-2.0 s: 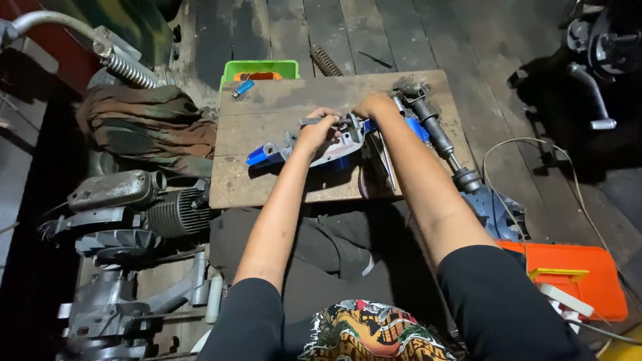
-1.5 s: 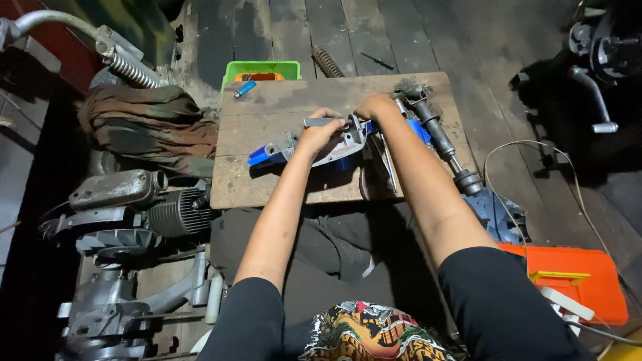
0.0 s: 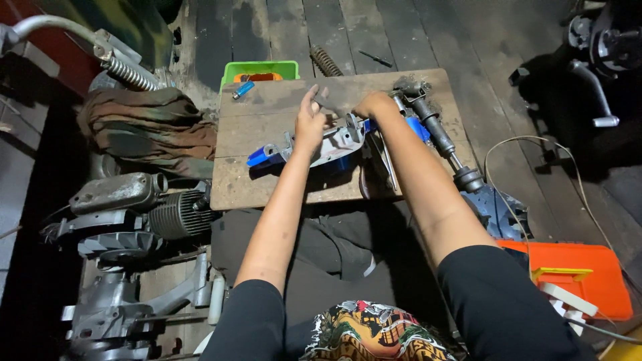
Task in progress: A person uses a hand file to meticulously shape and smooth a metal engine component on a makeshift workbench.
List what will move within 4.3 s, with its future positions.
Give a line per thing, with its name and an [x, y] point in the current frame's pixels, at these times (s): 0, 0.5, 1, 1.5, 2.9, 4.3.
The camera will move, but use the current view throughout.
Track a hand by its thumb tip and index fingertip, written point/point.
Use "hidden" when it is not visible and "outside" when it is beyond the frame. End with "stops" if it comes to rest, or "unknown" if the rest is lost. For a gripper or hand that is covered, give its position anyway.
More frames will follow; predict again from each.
metal hand file: [323, 102] [302, 109] [316, 112] [315, 113] [310, 113] [309, 118]
left hand: [321, 121]/[315, 87] [311, 105]/[322, 106] [333, 110]/[334, 112] [339, 119]/[338, 117] [314, 106]/[328, 107] [326, 116]/[327, 112]

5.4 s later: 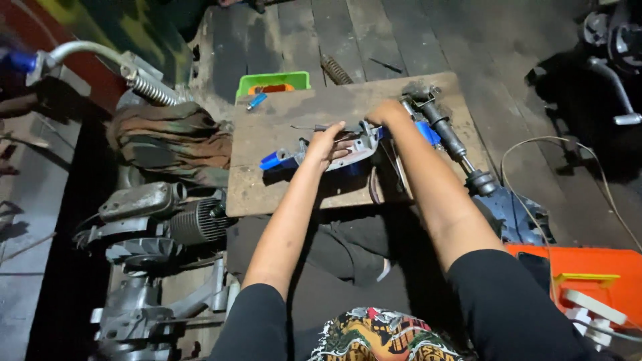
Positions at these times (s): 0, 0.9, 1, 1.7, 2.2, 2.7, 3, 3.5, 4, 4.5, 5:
right hand: [366, 116]/[376, 111] [361, 115]/[372, 112] [362, 115]/[373, 111] [361, 114]/[374, 111] [366, 114]/[377, 111] [363, 106]/[375, 110] [362, 102]/[374, 109] [364, 97]/[374, 107] [356, 99]/[369, 109] stops

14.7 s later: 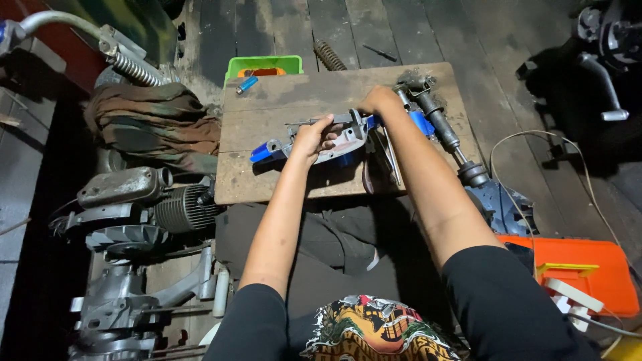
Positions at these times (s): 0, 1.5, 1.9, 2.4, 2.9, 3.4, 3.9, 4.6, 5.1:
left hand: [332, 117]/[331, 124] [345, 125]/[339, 114] [333, 119]/[330, 116] [335, 120]/[330, 118] [335, 120]/[332, 121] [337, 123]/[334, 119] [339, 119]/[335, 121] [341, 123]/[335, 120] [329, 119]/[327, 119]

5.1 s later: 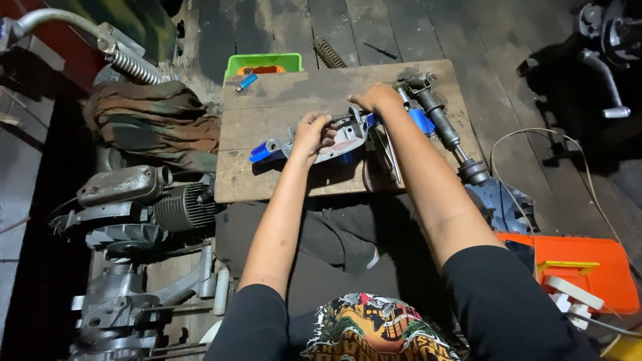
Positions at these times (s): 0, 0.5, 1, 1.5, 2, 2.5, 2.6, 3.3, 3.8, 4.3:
left hand: [329, 116]/[327, 116] [336, 124]/[331, 119] [338, 121]/[334, 125] [334, 115]/[333, 126] [341, 124]/[335, 120] [338, 117]/[334, 124] [336, 114]/[335, 124] [339, 122]/[332, 119] [332, 125]/[328, 114] [334, 127]/[329, 115]

